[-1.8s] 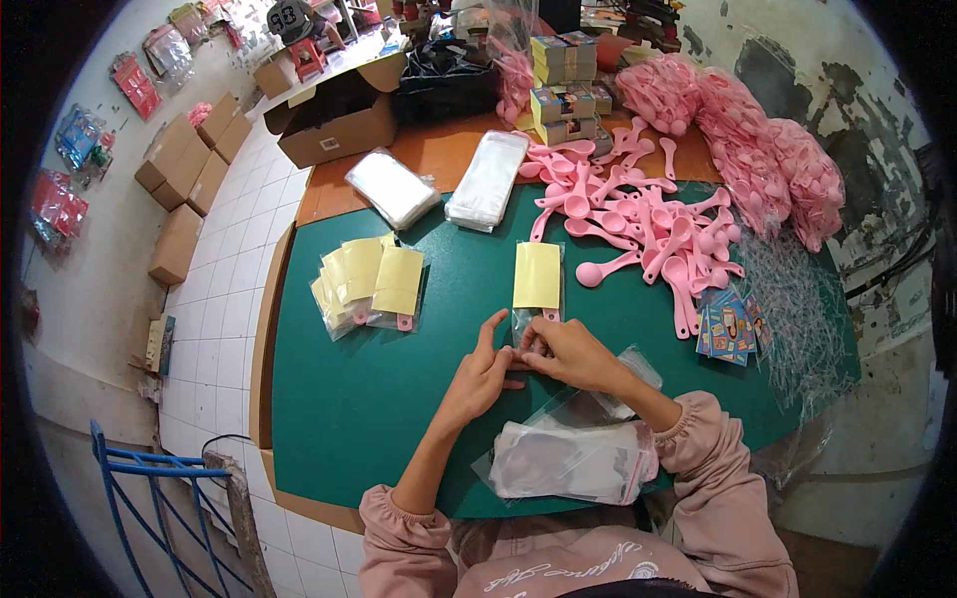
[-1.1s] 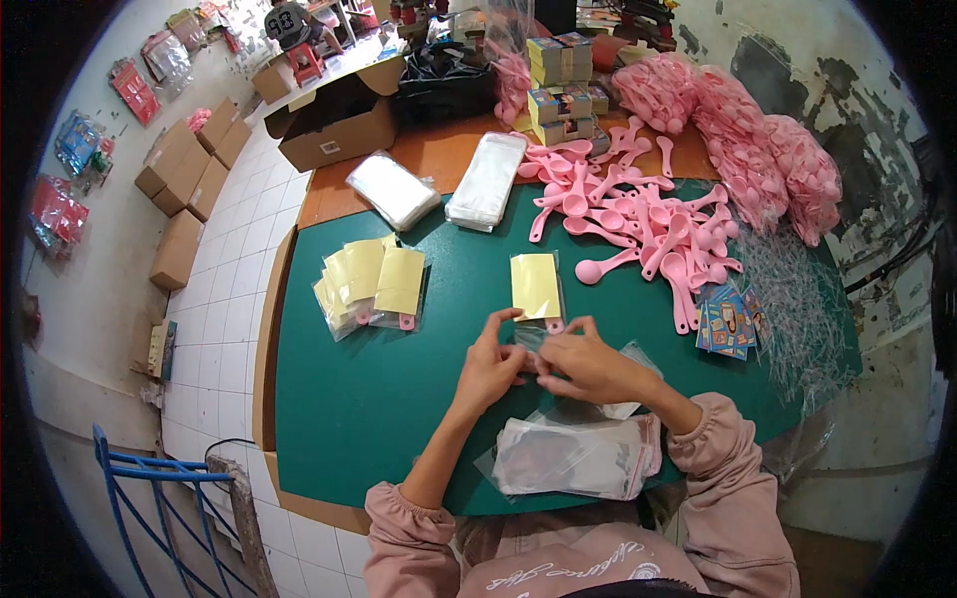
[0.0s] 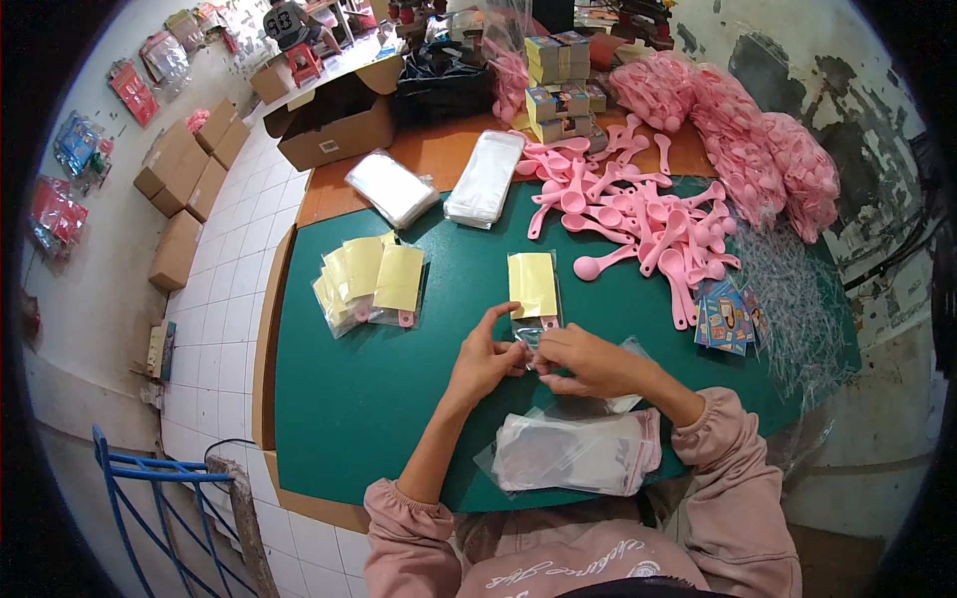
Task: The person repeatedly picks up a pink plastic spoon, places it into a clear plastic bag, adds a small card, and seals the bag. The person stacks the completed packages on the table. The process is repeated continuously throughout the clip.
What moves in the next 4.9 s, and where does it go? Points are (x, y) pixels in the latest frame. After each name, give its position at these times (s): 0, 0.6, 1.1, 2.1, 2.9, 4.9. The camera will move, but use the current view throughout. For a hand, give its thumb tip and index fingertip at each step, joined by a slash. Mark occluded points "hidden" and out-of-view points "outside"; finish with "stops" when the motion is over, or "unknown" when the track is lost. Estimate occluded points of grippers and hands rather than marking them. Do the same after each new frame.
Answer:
clear packet with yellow-backed card and pink spoon: (532, 293) (534, 285) (536, 298) (530, 294) (420, 265) (420, 265)
pink plastic spoon: (601, 263) (601, 263) (601, 263) (601, 263) (596, 272) (563, 334)
clear plastic bag: hidden hidden hidden (590, 395) (598, 390) (568, 331)
left hand: (521, 346)/(516, 312) (518, 326)/(533, 322) (528, 346)/(520, 339) (519, 344)/(517, 311) (566, 393)/(558, 364) (553, 326)/(566, 335)
right hand: (548, 380)/(552, 368) (569, 340)/(567, 306) (563, 336)/(566, 334) (562, 320)/(559, 307) (602, 285)/(594, 274) (593, 295)/(588, 288)

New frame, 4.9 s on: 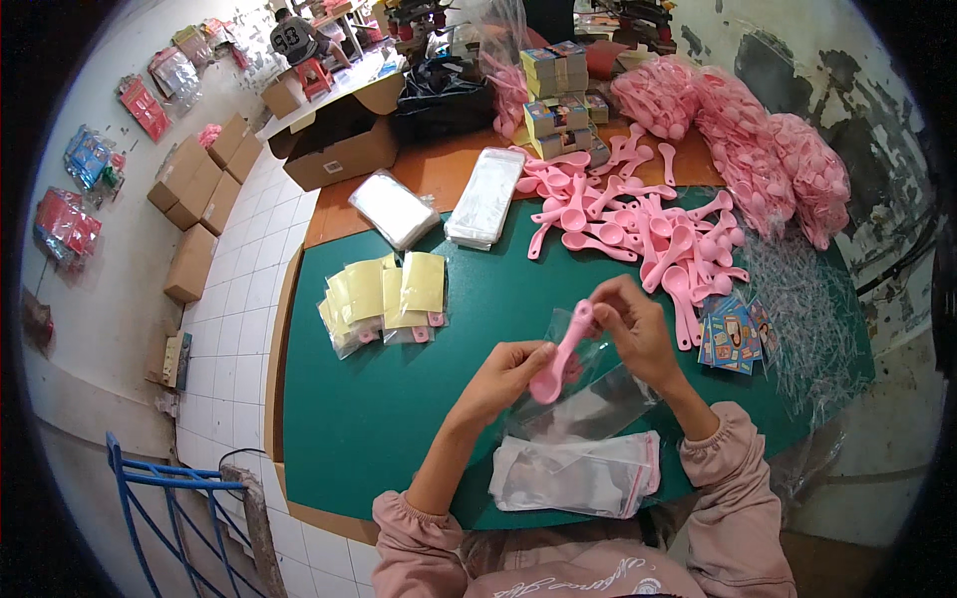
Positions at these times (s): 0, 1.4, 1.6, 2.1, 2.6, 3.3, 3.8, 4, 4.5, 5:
pink plastic spoon: (561, 354) (531, 385) (536, 386) (530, 394) (526, 396) (544, 371) hidden hidden hidden (546, 335)
clear plastic bag: (565, 351) (556, 358) (552, 371) (557, 384) (553, 377) (553, 356) (518, 314) (522, 317) stops
picture card with yellow back: (728, 335) (666, 309) (625, 336) (603, 362) (588, 347) (548, 346) (516, 302) (522, 305) (521, 312) (523, 305)
left hand: (552, 346)/(566, 354) (556, 333)/(572, 341) (563, 333)/(578, 342) (568, 348)/(576, 350) (558, 348)/(563, 315) (518, 376)/(521, 336) (521, 343)/(504, 311) (514, 361)/(491, 329) (516, 368)/(495, 325) (516, 362)/(533, 356)
right hand: (591, 315)/(587, 308) (698, 296)/(690, 273) (648, 314)/(628, 294) (603, 346)/(588, 330) (608, 338)/(590, 320) (589, 345)/(598, 334) (557, 376)/(542, 346) (549, 385)/(542, 362) (532, 398)/(531, 386) (657, 277)/(651, 250)

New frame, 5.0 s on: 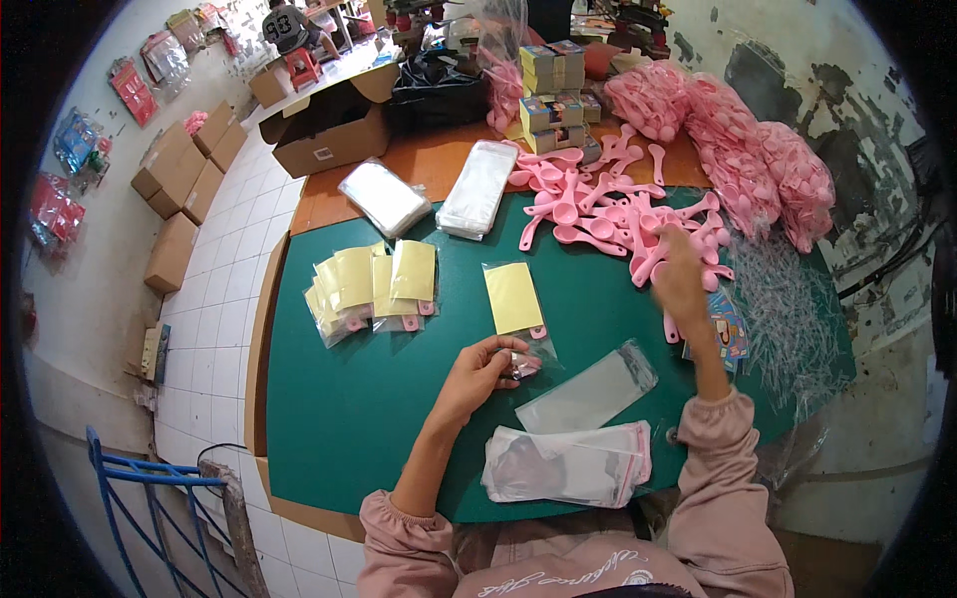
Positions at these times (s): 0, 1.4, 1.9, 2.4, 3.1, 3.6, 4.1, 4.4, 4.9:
clear plastic bag: (517, 311) (514, 315) (391, 264) (369, 249) stops
picture card with yellow back: (513, 298) (512, 308) (386, 256) (365, 246) stops
pink plastic spoon: (666, 294) (666, 294) (666, 294) (657, 294) (582, 310) (587, 314) (583, 330) (577, 335) (552, 350)
clear plastic bag: (588, 392) (588, 392) (588, 392) (584, 394) (539, 350) (537, 350) (541, 360) (538, 363) (546, 353)
left hand: (506, 354)/(522, 349) (506, 352)/(498, 332) (411, 317)/(391, 289) (592, 377)/(594, 359) (537, 336)/(523, 311) (542, 345)/(536, 321) (547, 347)/(547, 340) (549, 348)/(552, 347) (538, 341)/(552, 351)
right hand: (645, 273)/(640, 247) (547, 333)/(539, 308) (674, 293)/(676, 290) (674, 293)/(678, 281) (616, 283)/(613, 276) (625, 288)/(623, 276) (614, 295)/(614, 284) (601, 305)/(600, 291) (588, 317)/(591, 299)

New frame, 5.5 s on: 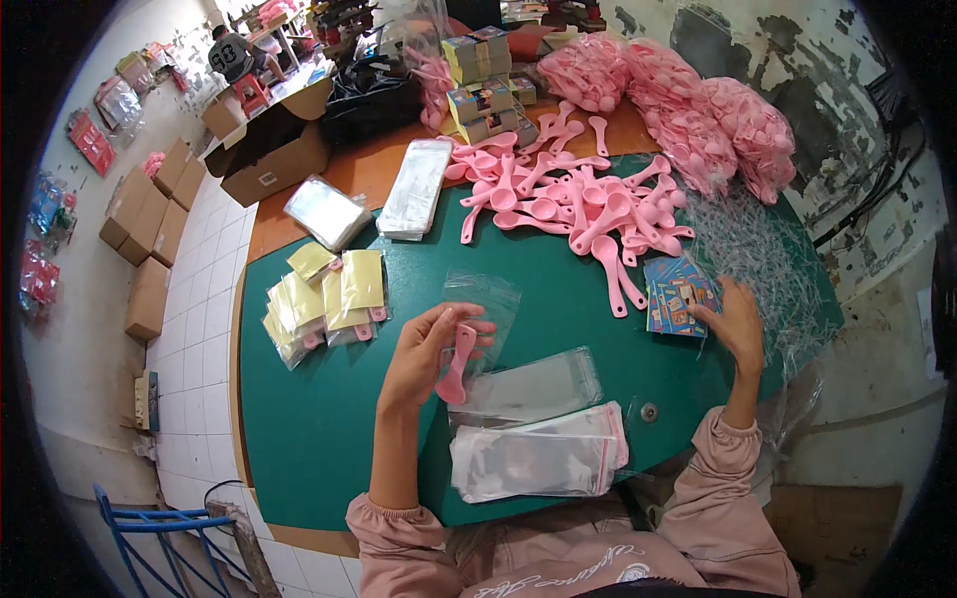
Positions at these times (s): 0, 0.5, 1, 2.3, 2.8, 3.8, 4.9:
pink plastic spoon: (458, 366) (457, 370) (459, 363) (514, 303) (512, 309) (509, 319) (516, 324)
clear plastic bag: (473, 332) (475, 340) (469, 332) (528, 299) (495, 303) stops
picture card with yellow back: (680, 302) (637, 296) (521, 260) (517, 293) (492, 290) (489, 282) (488, 292)
left hand: (450, 308)/(476, 308) (461, 312)/(485, 322) (454, 300)/(476, 304) (460, 324)/(448, 300) (491, 368)/(468, 315) (474, 350)/(481, 311) (486, 355)/(480, 347)
right hand: (701, 301)/(719, 277) (647, 274)/(620, 243) (544, 265)/(537, 247) (540, 299)/(541, 285) (505, 377)/(500, 356) (636, 268)/(632, 258) (524, 339)/(525, 327)

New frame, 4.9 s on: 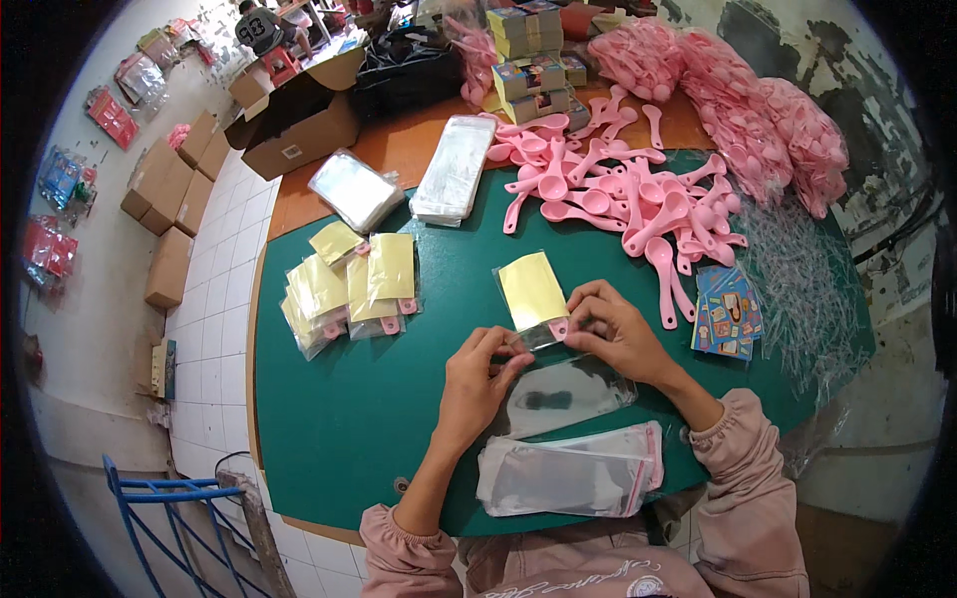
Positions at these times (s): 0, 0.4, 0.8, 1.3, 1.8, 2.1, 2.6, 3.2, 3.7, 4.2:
pink plastic spoon: (558, 326) (551, 332) (554, 333) (527, 342) (421, 327) stops
clear plastic bag: (534, 299) (525, 304) (524, 303) (501, 311) (393, 304) stops
picture card with yellow back: (531, 290) (522, 295) (520, 295) (498, 300) (389, 298) stops
picture card with yellow back: (725, 314) (725, 314) (725, 314) (725, 314) (728, 305) (737, 286) (614, 324) (598, 292) (588, 334) (562, 365)
clear plastic bag: (565, 392) (565, 392) (565, 392) (565, 392) (567, 389) (566, 386) (564, 389) (526, 365) (530, 375) (543, 389)
left hand: (523, 358)/(517, 348) (521, 352)/(511, 351) (520, 350)/(506, 336) (469, 331)/(438, 297) (559, 369)/(560, 336) (558, 370)/(560, 349) (562, 367)/(559, 345) (534, 340)/(523, 315) (540, 344)/(525, 307) (547, 382)/(545, 334)
right hand: (566, 345)/(569, 331) (559, 320)/(566, 321) (561, 323)/(559, 312) (570, 343)/(558, 315) (754, 307)/(764, 292) (744, 279)/(734, 248) (613, 305)/(600, 291) (621, 290)/(624, 277) (611, 322)/(606, 309) (587, 354)/(595, 335)

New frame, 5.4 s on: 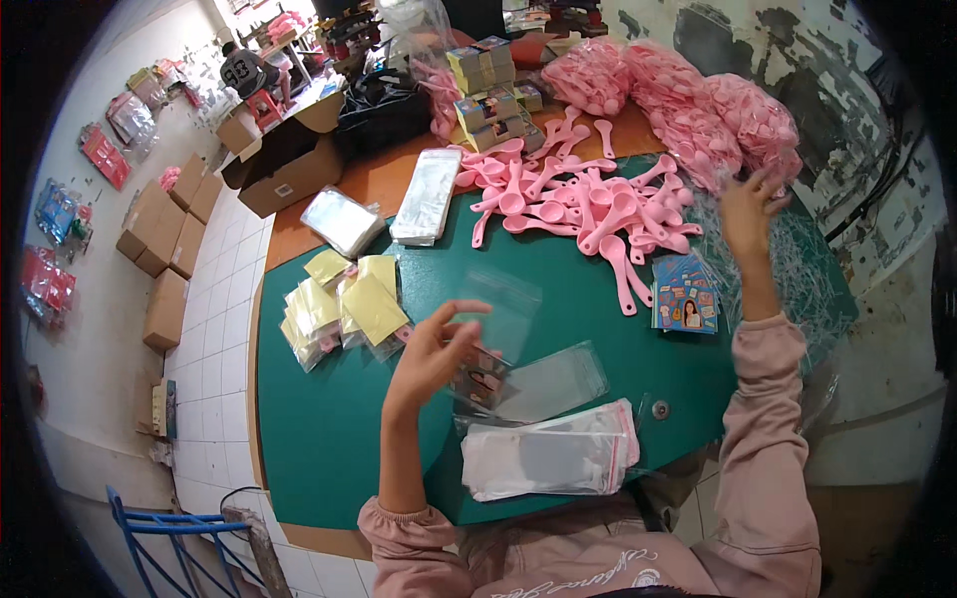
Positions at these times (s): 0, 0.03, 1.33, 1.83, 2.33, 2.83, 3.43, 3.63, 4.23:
picture card with yellow back: (478, 377) (476, 374) (466, 369) (476, 374) (489, 378) (493, 367) (488, 294) stops
clear plastic bag: (489, 341) (480, 347) (474, 347) (488, 349) (497, 352) (496, 340) (492, 308) stops
pink plastic spoon: (618, 271) (618, 271) (510, 279) (520, 278) (504, 318) (465, 365) (483, 334) (487, 334) (493, 333)
left hand: (474, 335)/(485, 318) (468, 324)/(481, 313) (487, 313)/(490, 303) (492, 311)/(501, 309) (503, 305)/(518, 298) (494, 294)/(507, 285) (458, 330)/(489, 329) (491, 362)/(481, 329) (494, 359)/(477, 326)
right hand: (676, 212)/(667, 207) (679, 210)/(674, 204) (556, 256)/(551, 251) (557, 255)/(562, 240) (537, 284)/(536, 274) (546, 310)/(510, 299) (542, 348)/(518, 346) (534, 373)/(519, 365) (514, 381)/(511, 366)

